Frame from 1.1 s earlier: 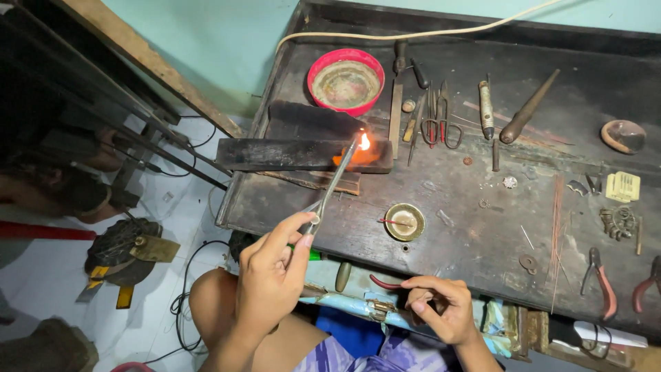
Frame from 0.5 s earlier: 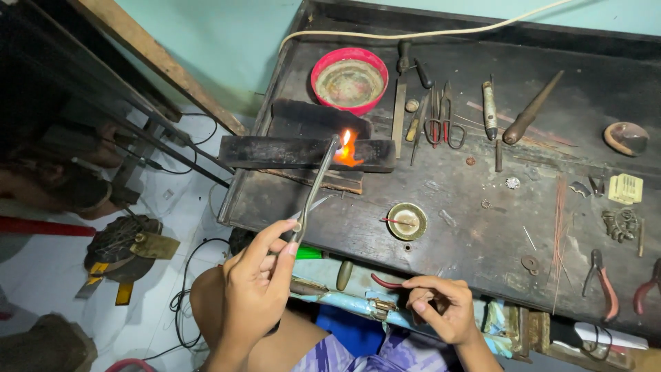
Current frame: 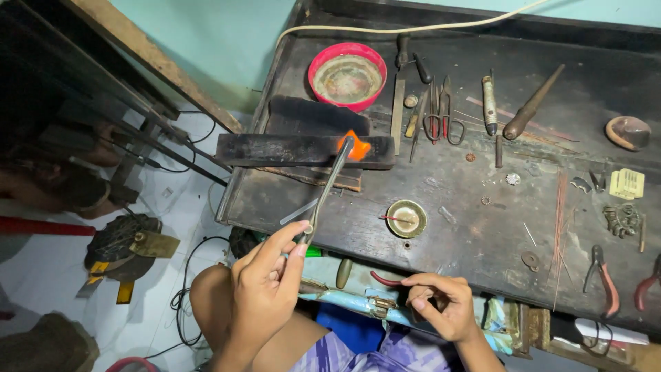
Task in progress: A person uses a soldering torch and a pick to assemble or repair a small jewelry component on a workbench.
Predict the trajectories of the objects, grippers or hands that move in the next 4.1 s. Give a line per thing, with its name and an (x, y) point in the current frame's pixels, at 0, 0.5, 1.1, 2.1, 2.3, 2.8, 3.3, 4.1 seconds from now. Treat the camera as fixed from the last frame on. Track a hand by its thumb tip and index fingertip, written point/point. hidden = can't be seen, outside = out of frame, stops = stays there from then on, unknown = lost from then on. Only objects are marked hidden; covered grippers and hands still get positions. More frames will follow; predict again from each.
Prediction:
left hand: (298, 249)/(305, 226) (300, 242)/(306, 222) (296, 241)/(302, 218) (292, 231)/(299, 209) (292, 231)/(300, 208) (293, 232)/(300, 211) (292, 233)/(298, 212) (295, 233)/(305, 212)

